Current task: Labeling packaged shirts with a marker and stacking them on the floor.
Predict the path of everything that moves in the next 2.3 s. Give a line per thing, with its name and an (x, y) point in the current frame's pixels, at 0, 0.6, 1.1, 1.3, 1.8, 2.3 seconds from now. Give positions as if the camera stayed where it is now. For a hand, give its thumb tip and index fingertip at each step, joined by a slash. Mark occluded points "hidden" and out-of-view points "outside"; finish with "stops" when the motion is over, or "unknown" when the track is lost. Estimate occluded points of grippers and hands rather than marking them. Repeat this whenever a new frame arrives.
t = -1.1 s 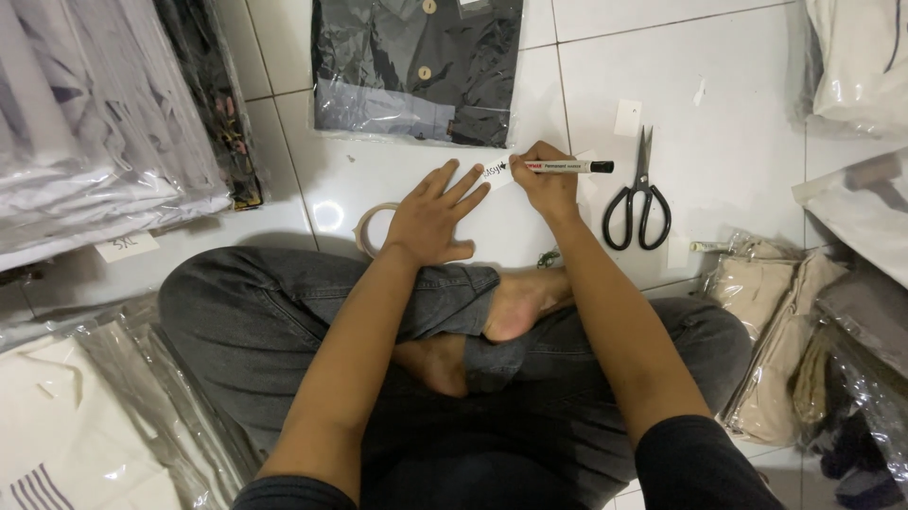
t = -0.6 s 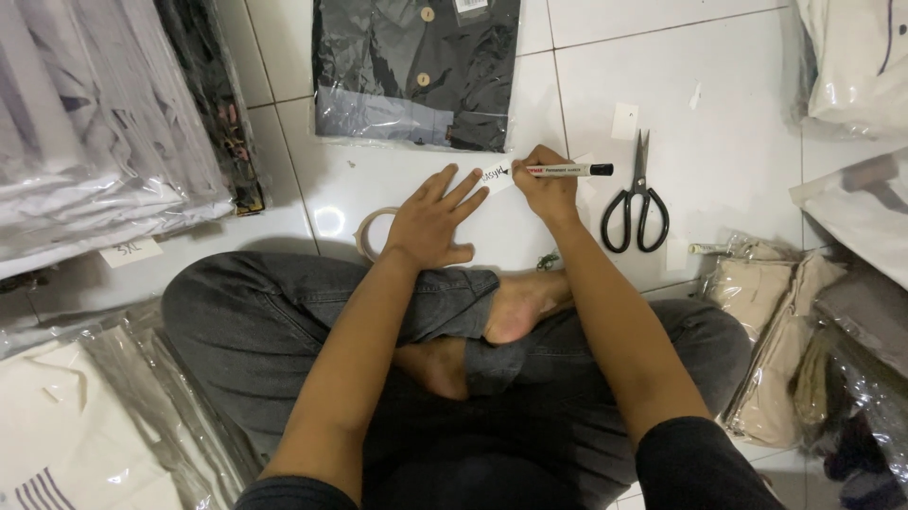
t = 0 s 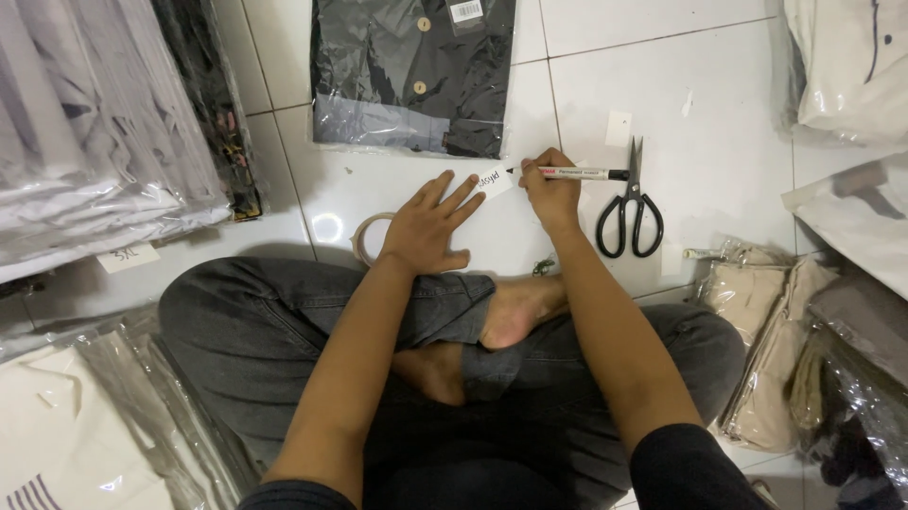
white marker with black cap: (572, 173) (573, 180) (557, 196) (557, 195) (563, 189) (565, 189)
right hand: (528, 165)/(531, 176) (531, 168)/(531, 173) (515, 182)/(519, 179) (518, 182)/(520, 178) stops

